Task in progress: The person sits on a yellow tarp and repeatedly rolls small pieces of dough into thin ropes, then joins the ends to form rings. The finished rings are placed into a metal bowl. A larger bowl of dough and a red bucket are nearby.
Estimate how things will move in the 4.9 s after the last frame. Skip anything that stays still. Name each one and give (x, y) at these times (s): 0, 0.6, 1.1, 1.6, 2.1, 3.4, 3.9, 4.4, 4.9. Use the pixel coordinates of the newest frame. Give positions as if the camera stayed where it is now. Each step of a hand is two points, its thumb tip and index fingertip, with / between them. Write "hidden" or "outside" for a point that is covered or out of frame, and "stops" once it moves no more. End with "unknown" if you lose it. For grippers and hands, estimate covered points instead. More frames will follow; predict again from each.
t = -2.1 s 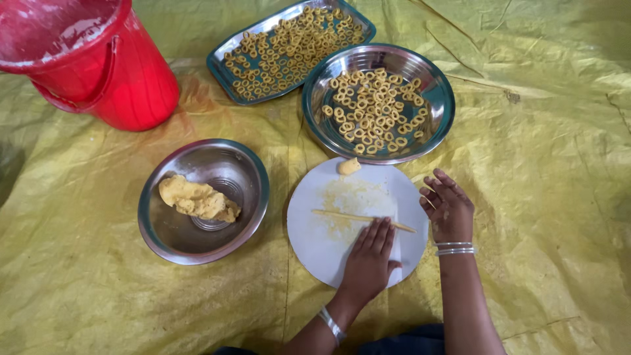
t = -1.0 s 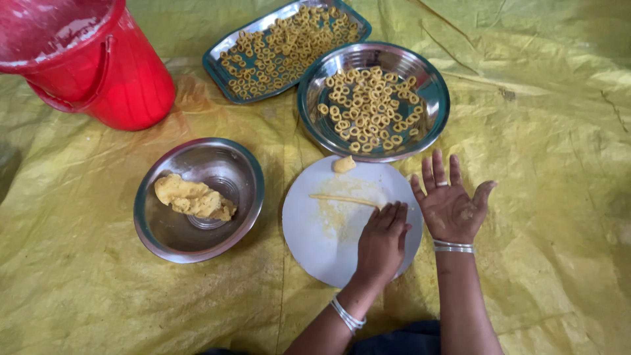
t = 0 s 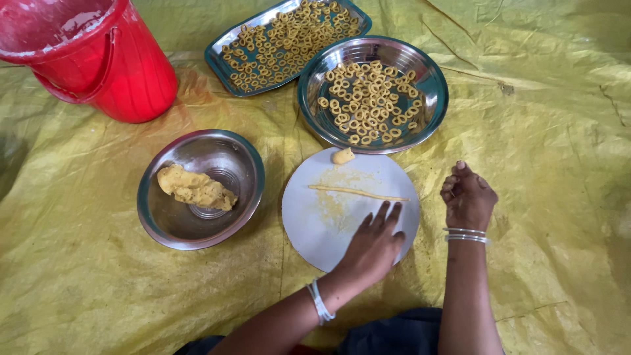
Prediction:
thin dough rope: (358, 192) (358, 192) (358, 192) (361, 193) (339, 201) (335, 199) (340, 201) (342, 200) (343, 205)
left hand: (390, 242)/(391, 242) (369, 238)/(369, 228) (311, 199)/(315, 178) (321, 191)/(320, 187) (284, 193)/(288, 192) (389, 223)/(371, 192) (403, 248)/(385, 208) (398, 246)/(377, 210) (388, 248)/(371, 212)
right hand: (463, 163)/(458, 167) (458, 187)/(470, 195) (452, 169)/(450, 179) (410, 198)/(413, 187) (399, 196)/(399, 189) (400, 186)/(402, 176) stops

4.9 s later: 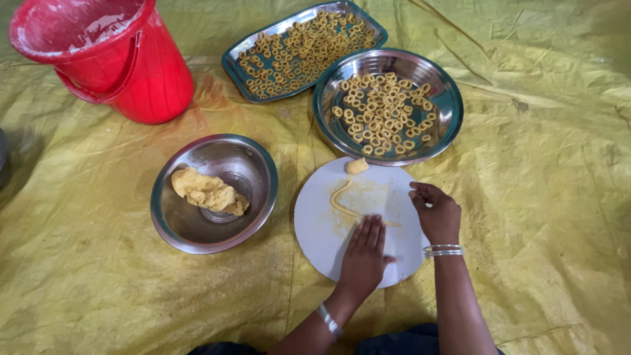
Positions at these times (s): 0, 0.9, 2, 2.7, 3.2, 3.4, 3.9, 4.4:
thin dough rope: (353, 215) (354, 210) (354, 206) (353, 207) (352, 201) stops
left hand: (396, 260)/(380, 223) (401, 229)/(383, 196) unknown
right hand: (412, 194)/(416, 186) (415, 195)/(418, 186) (356, 240)/(385, 204) (360, 237)/(385, 204) (360, 229)/(388, 194) (361, 241)/(390, 208) (362, 239)/(388, 203) (360, 227)/(388, 194)

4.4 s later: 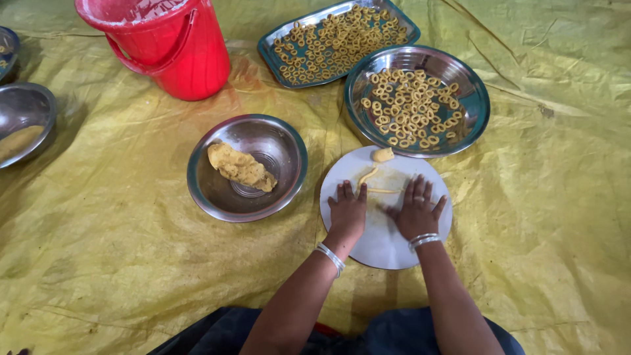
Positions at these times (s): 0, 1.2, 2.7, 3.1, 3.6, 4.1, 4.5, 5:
small dough ring: hidden hidden (381, 212) (378, 224) (381, 214) (408, 107) (428, 72) (428, 72)
left hand: (356, 212)/(362, 185) (377, 204)/(380, 201) (379, 204)/(370, 185) (378, 216)/(371, 193) (376, 209)/(376, 196) (415, 117)/(411, 107) (377, 175)/(382, 169) (384, 212)/(391, 207)
right hand: (381, 216)/(411, 186) (396, 196)/(397, 188) (389, 203)/(388, 191) (384, 216)/(378, 213) (407, 203)/(402, 202) (404, 205)/(401, 204) (409, 203)/(405, 201) (408, 201)/(407, 192)

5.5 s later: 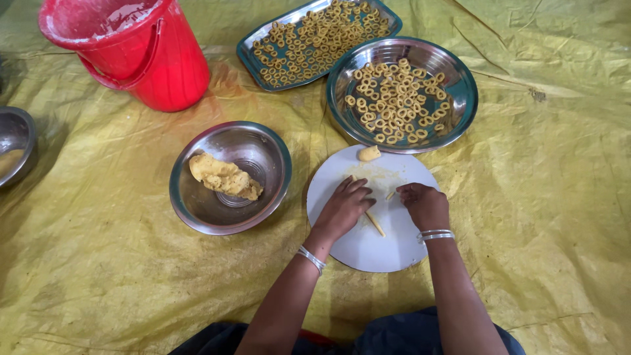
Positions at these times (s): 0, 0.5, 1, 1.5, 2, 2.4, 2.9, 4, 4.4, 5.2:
thin dough rope: (372, 219) (371, 216) (374, 218) (369, 207) (370, 215) (371, 201) (362, 210) (361, 196) (363, 195) (390, 203)
left hand: (361, 206)/(370, 202) (362, 211)/(364, 207) (368, 220)/(372, 209) (389, 219)/(384, 199) (351, 206)/(356, 205) (350, 203)/(355, 186) (344, 201)/(351, 181) (343, 199)/(344, 187) (347, 200)/(348, 185) (342, 185)/(332, 168)
right hand: (405, 199)/(401, 191) (395, 197)/(397, 192) (422, 178)/(420, 167) (433, 172)/(431, 167) (389, 217)/(391, 208) (390, 209)/(393, 200) (348, 242)/(372, 205) (350, 225)/(376, 189) (354, 220)/(379, 183) (365, 211)/(394, 177)

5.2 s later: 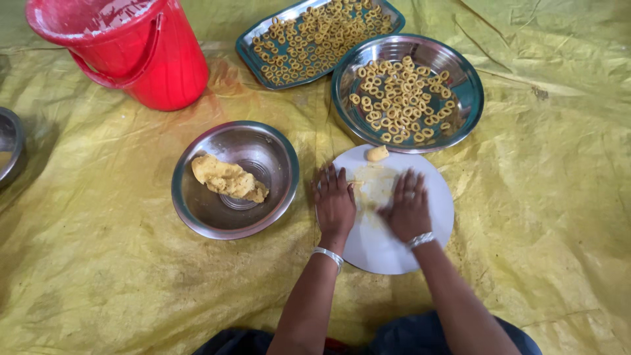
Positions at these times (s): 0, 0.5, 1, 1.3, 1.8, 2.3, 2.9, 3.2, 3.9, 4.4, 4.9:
thin dough rope: (399, 202) (398, 206) (390, 213) (400, 200) (392, 206) (397, 195) (389, 216) (414, 194) (392, 202) stops
left hand: (351, 185)/(341, 168) (350, 185)/(341, 169) (347, 182)/(341, 168) (349, 185)/(341, 170) (350, 183)/(340, 168) (348, 184)/(340, 169) (351, 182)/(342, 168) (349, 184)/(340, 169) (350, 184)/(341, 169) (346, 186)/(340, 170) (423, 251)/(415, 215)
right hand: (374, 211)/(403, 176) (370, 214)/(402, 182) (361, 227)/(385, 193) (366, 221)/(392, 184) (363, 217)/(394, 185) (394, 200)/(428, 172) (356, 222)/(391, 195) (388, 199)/(428, 178) (370, 210)/(398, 182) (390, 191)/(397, 179) (479, 171)/(468, 164)

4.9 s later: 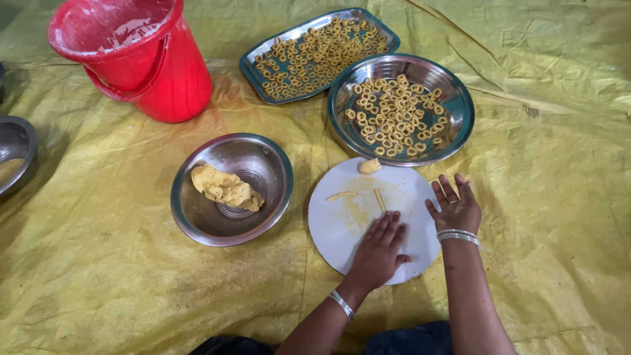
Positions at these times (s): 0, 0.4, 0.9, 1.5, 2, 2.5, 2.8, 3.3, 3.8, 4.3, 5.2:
thin dough rope: (382, 207) (379, 211) (381, 212) (350, 218) (349, 215) (372, 213) (380, 220) (384, 213) (380, 204) (380, 206) (384, 223)
left hand: (413, 259)/(405, 224) (391, 266)/(384, 226) (420, 257)/(417, 221) (351, 240)/(345, 223) (349, 215)/(355, 200) (374, 214)/(366, 188) (370, 213)/(372, 198) (380, 232)/(373, 207) (393, 231)/(378, 200) (392, 233)/(379, 200) (426, 261)/(412, 224)
right hand: (469, 181)/(458, 175) (463, 183)/(458, 176) (462, 183)/(457, 176) (403, 187)/(401, 181) (389, 201)/(384, 191) (391, 206)/(384, 205) (399, 217)/(394, 214) (420, 201)/(424, 201) (417, 201)/(421, 201) (417, 200)/(419, 199) (423, 197)/(422, 195)

